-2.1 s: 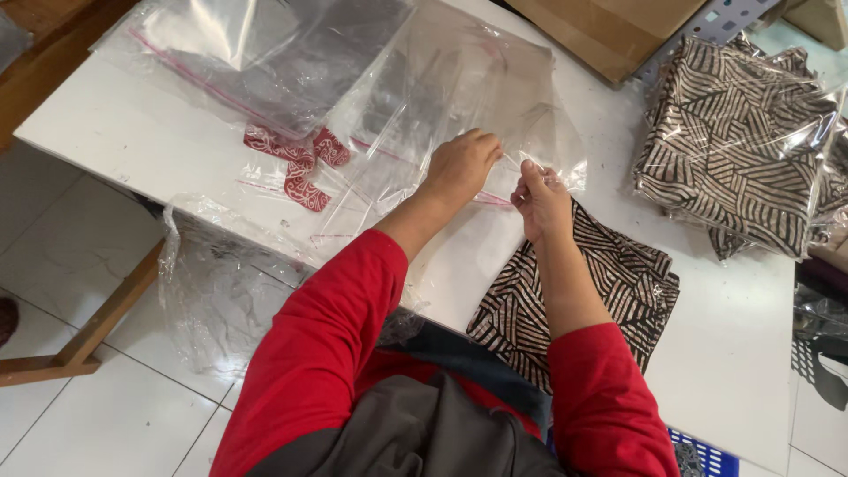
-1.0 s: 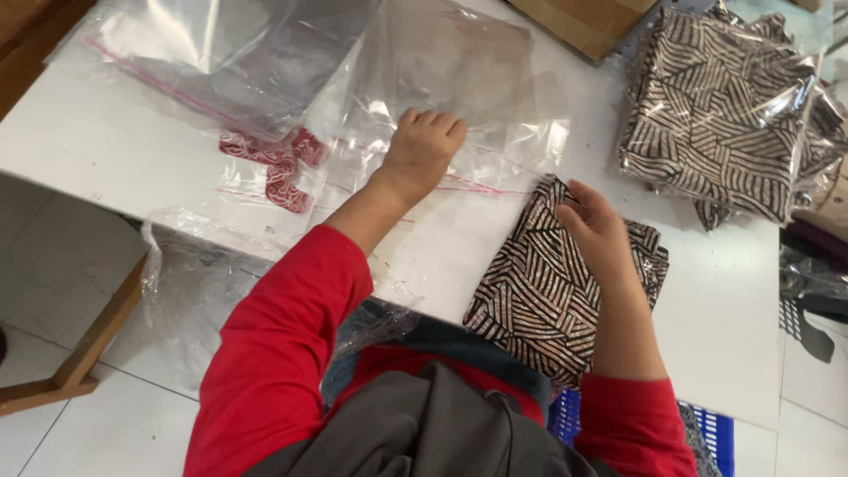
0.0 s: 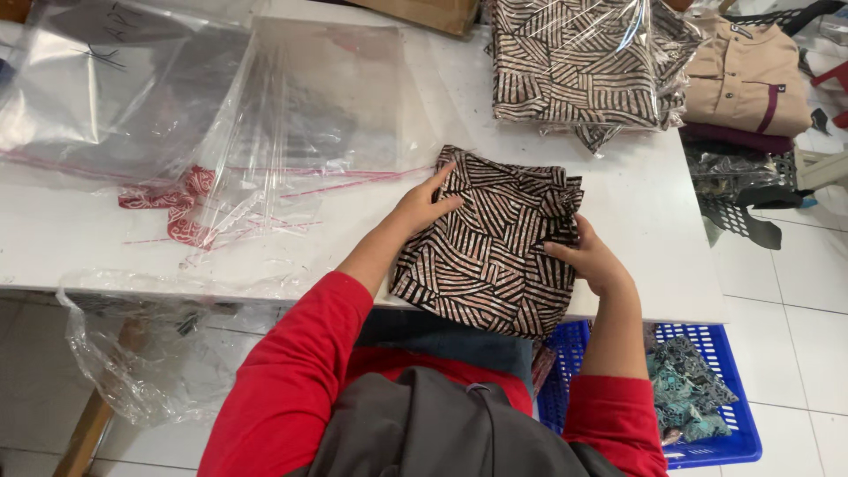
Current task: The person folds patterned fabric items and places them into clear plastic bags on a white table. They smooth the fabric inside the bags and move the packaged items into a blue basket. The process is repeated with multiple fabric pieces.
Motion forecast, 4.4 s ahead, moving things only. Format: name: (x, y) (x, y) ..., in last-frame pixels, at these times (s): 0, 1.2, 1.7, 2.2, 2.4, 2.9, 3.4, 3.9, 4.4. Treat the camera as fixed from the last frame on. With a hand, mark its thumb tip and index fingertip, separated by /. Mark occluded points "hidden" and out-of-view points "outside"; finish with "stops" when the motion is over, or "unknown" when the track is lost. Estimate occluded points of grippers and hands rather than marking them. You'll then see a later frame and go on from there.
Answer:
black and beige patterned fabric: (493, 241) (310, 185) (363, 261) (396, 257) (407, 267) (399, 241) (382, 214) (393, 202) (410, 214)
clear plastic bag: (378, 106) (377, 108) (367, 128) (373, 137) (378, 149) (403, 150) (402, 146) (385, 140) (408, 144)
left hand: (464, 202)/(457, 165) (298, 219)/(293, 203) (357, 265)/(360, 264) (402, 248)/(407, 249) (408, 268)/(412, 268) (360, 245)/(378, 217) (376, 196)/(382, 175) (382, 167)/(387, 152) (405, 158)/(405, 154)
right hand: (549, 239)/(566, 220) (423, 170)/(424, 163) (410, 138)/(414, 133) (425, 154)/(432, 135) (429, 146)/(432, 133) (465, 153)/(456, 136) (444, 162)/(443, 146) (424, 153)/(422, 130) (399, 165)/(391, 141)

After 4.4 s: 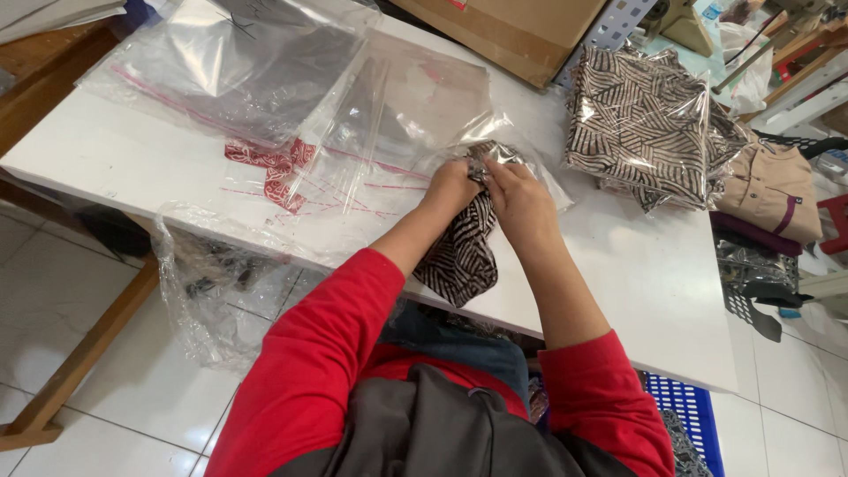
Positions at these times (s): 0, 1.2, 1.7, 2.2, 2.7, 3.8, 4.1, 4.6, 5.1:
black and beige patterned fabric: (466, 232) (439, 225) (447, 239) (452, 241) (453, 246) (471, 245) (480, 253) stops
clear plastic bag: (504, 166) (499, 177) (501, 179) (516, 182) (524, 193) (526, 217) (524, 225) (524, 221) (541, 218)
left hand: (474, 182)/(474, 178) (495, 218)/(497, 205) (506, 245)/(507, 234) (519, 256)/(523, 251) (516, 273)/(530, 257) (545, 285)/(558, 264) (534, 301)/(555, 271) (533, 308)/(550, 277) (532, 295)/(555, 269)
right hand: (488, 181)/(486, 160) (506, 205)/(507, 188) (518, 228)/(515, 210) (514, 239)/(513, 222) (511, 262)/(507, 238) (573, 241)/(563, 244) (583, 238)/(573, 241) (573, 240)/(596, 234) (531, 295)/(537, 282)

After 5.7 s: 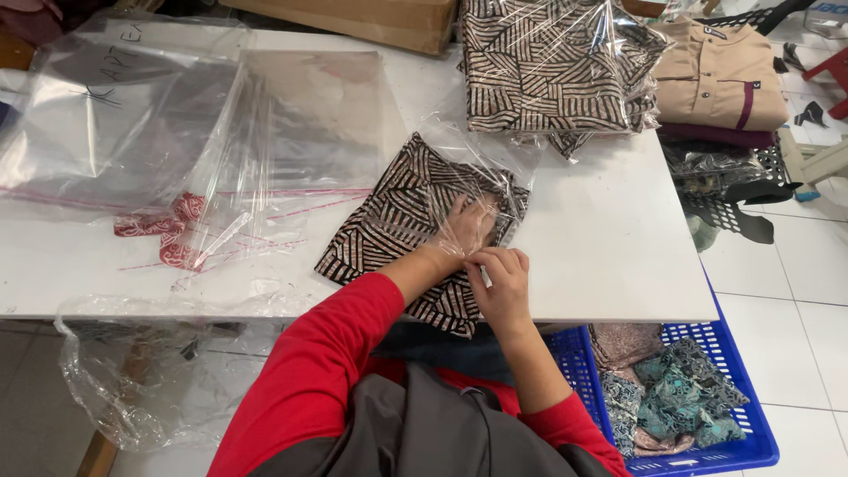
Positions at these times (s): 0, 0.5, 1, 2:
black and beige patterned fabric: (424, 232) (427, 221) (430, 227) (447, 228)
left hand: (488, 233)/(495, 209) (506, 243)/(523, 217) (511, 244)/(527, 212) (379, 207)/(374, 187)
right hand: (469, 264)/(472, 259) (498, 245)/(504, 237) (535, 201)/(557, 190) (517, 251)/(555, 217)

